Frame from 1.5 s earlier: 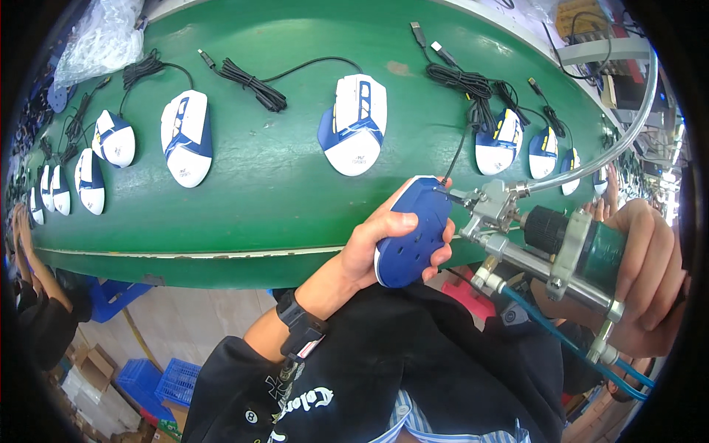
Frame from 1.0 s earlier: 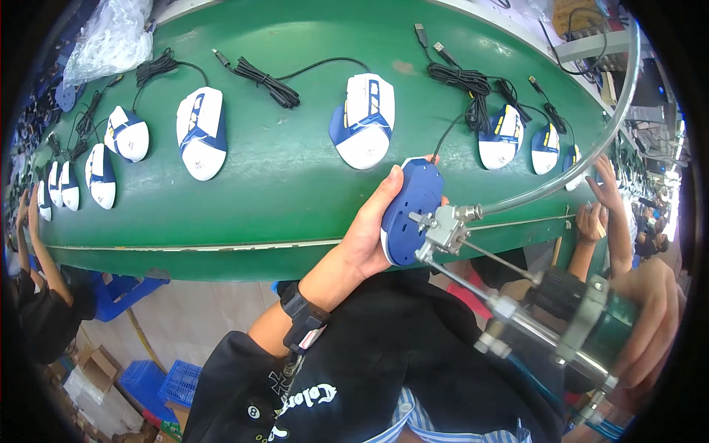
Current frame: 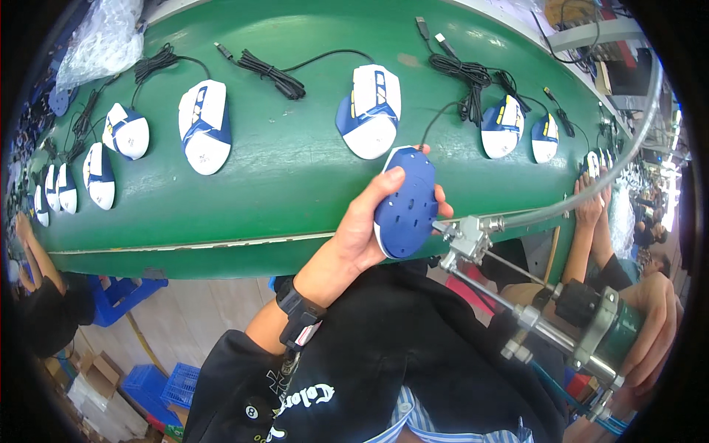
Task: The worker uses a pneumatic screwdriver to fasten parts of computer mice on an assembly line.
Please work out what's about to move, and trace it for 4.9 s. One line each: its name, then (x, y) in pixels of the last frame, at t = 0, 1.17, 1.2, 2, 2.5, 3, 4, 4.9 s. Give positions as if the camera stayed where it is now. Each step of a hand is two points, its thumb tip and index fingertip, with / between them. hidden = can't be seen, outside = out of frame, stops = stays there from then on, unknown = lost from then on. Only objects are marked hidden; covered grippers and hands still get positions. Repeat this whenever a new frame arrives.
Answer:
green pneumatic screwdriver: (593, 323) (568, 342) (573, 359) (471, 334) (595, 325) (593, 314) (520, 174) (548, 212)
white and blue wired mouse: (404, 203) (391, 203) (400, 203) (379, 202) (485, 157) (471, 129) stops
white and blue wired mouse: (370, 111) (370, 111) (370, 111) (370, 111) (370, 111) (344, 108) (292, 181) (285, 185)
left hand: (395, 162)/(428, 152) (382, 165)/(421, 153) (389, 165)/(426, 153) (363, 163)/(405, 154) (500, 186)/(468, 119) (343, 146)/(357, 90) (299, 148)/(355, 138) (293, 146)/(348, 135)

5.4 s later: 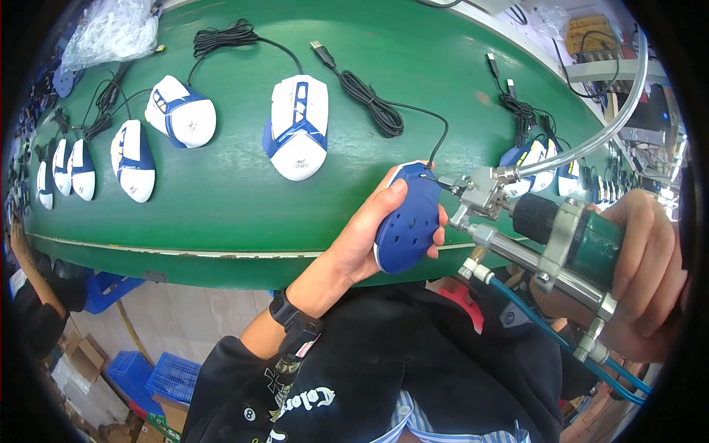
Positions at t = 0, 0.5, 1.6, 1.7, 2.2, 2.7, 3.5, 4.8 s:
green pneumatic screwdriver: (565, 235) (557, 328) (492, 309) (545, 353) (519, 317) (489, 322) (461, 356) (520, 397)
white and blue wired mouse: (407, 218) (401, 216) (390, 219) (387, 215) (372, 213) (368, 213) (366, 210) (445, 139)
white and blue wired mouse: (297, 127) (297, 127) (297, 127) (297, 127) (297, 127) (297, 127) (297, 127) (275, 176)
left hand: (398, 177)/(429, 169) (390, 170)/(424, 167) (379, 173)/(412, 170) (369, 172)/(407, 168) (351, 168)/(398, 163) (347, 171)/(394, 165) (342, 168)/(387, 162) (296, 196)/(290, 115)

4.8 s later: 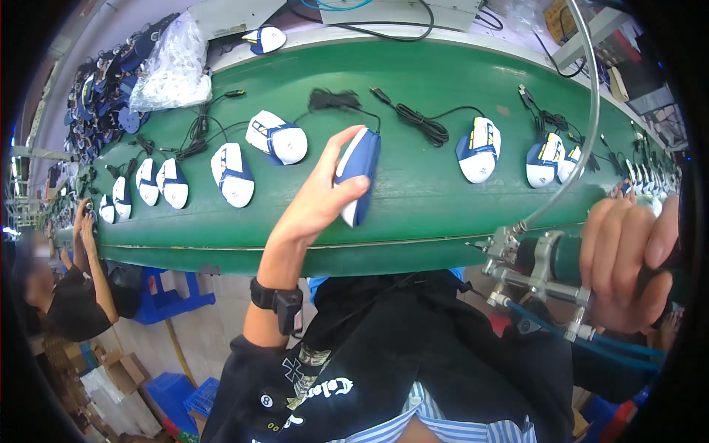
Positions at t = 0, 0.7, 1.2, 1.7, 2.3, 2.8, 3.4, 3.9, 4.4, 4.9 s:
green pneumatic screwdriver: (551, 257) (478, 150) (400, 154) (472, 181) (376, 162) (450, 225) (342, 233) (430, 291) (399, 255) (390, 288)
white and blue wired mouse: (357, 175) (360, 206) (353, 208) (352, 214) (350, 214) (347, 214) (345, 213) (334, 212) (324, 213) (317, 215)
left hand: (373, 186)/(362, 137) (336, 174)/(382, 167) (334, 176)/(379, 169) (323, 180)/(374, 174) (324, 176)/(378, 175) (319, 181)/(364, 177) (319, 174)/(367, 175) (307, 176)/(355, 173) (299, 181)/(348, 175) (293, 182)/(338, 177)
right hand: (658, 295)/(652, 242) (650, 97)/(658, 156) (477, 63)/(484, 67) (671, 237)/(673, 166) (394, 150)/(442, 125) (514, 353)/(579, 349) (323, 381)/(371, 297) unknown

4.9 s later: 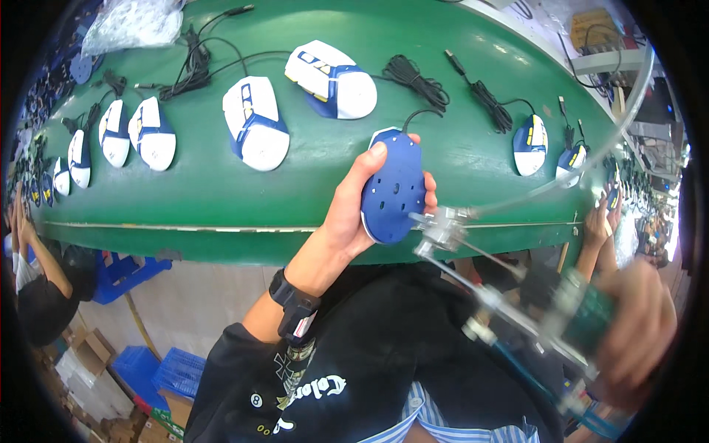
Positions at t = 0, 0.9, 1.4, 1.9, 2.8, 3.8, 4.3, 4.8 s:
green pneumatic screwdriver: (565, 306) (483, 309) (610, 370) (649, 264) hidden (565, 215) (535, 185) (521, 183)
white and blue wired mouse: (393, 186) (391, 181) (462, 133) (504, 109) stops
white and blue wired mouse: (331, 80) (331, 80) (331, 80) (309, 102) (291, 127) (332, 170) (323, 158) (332, 169)
left hand: (376, 140)/(417, 141) (378, 140)/(416, 137) (475, 147)/(429, 77) (319, 124)/(327, 75) (264, 119)/(294, 97) (308, 133)/(382, 140) (317, 133)/(381, 152) (322, 135)/(377, 137)

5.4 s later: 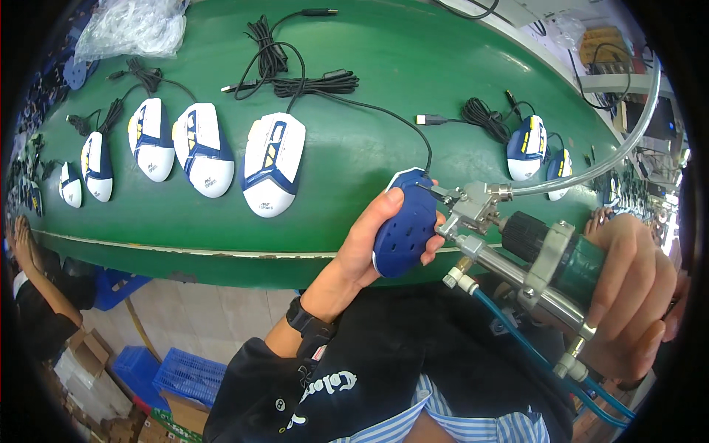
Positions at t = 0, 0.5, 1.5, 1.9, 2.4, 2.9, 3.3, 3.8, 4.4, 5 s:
green pneumatic screwdriver: (552, 254) (537, 323) (520, 355) (483, 353) (549, 377) (501, 336) (488, 326) (540, 369) (531, 400) (565, 283)
white and blue wired mouse: (404, 224) (392, 214) (381, 213) (376, 214) (375, 216) (364, 215) (359, 215) (361, 197) (426, 127) (426, 127)
white and blue wired mouse: (273, 164) (273, 164) (273, 164) (273, 164) (273, 164) (273, 164) (273, 164) (273, 164) (279, 156) (292, 238)
left hand: (388, 184)/(434, 186) (367, 172)/(414, 176) (354, 168)/(411, 175) (347, 168)/(406, 177) (352, 174)/(403, 180) (336, 172)/(393, 178) (328, 172)/(386, 177) (339, 175)/(383, 161) (307, 181)/(280, 119) (284, 208)/(338, 182)
right hand: (630, 339)/(636, 340) (601, 404)/(608, 396) (566, 429)/(575, 429) outside/(575, 431) (585, 404)/(595, 395) (579, 429)/(601, 420) (554, 434)/(593, 417) outside (579, 441)/(619, 406) (614, 399)/(627, 400)

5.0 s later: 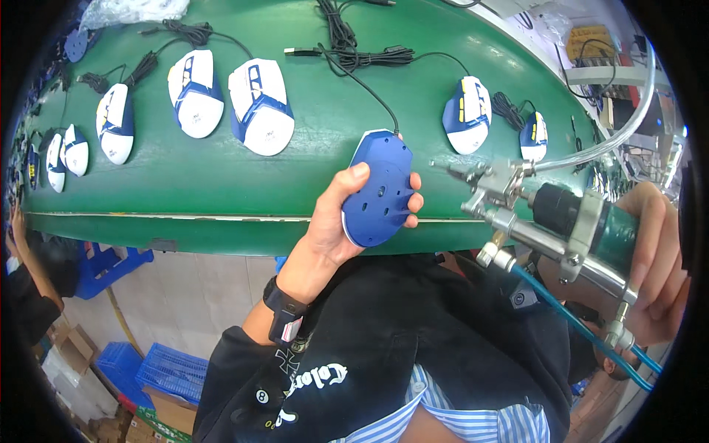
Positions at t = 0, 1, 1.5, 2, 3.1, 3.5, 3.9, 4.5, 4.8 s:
green pneumatic screwdriver: (585, 227) (561, 211) (544, 200) (573, 297) (491, 319) (448, 323) (474, 345) (460, 282) (417, 270)
white and blue wired mouse: (378, 188) (361, 185) (362, 188) (355, 184) (323, 184) (326, 184) (330, 180) (313, 182) (309, 181)
left hand: (365, 163)/(402, 148) (348, 158)/(393, 160) (354, 162)/(396, 160) (334, 146)/(383, 147) (324, 139)/(377, 154) (306, 145)/(362, 148) (313, 139)/(369, 155) (296, 144)/(352, 155) (287, 144)/(346, 152)

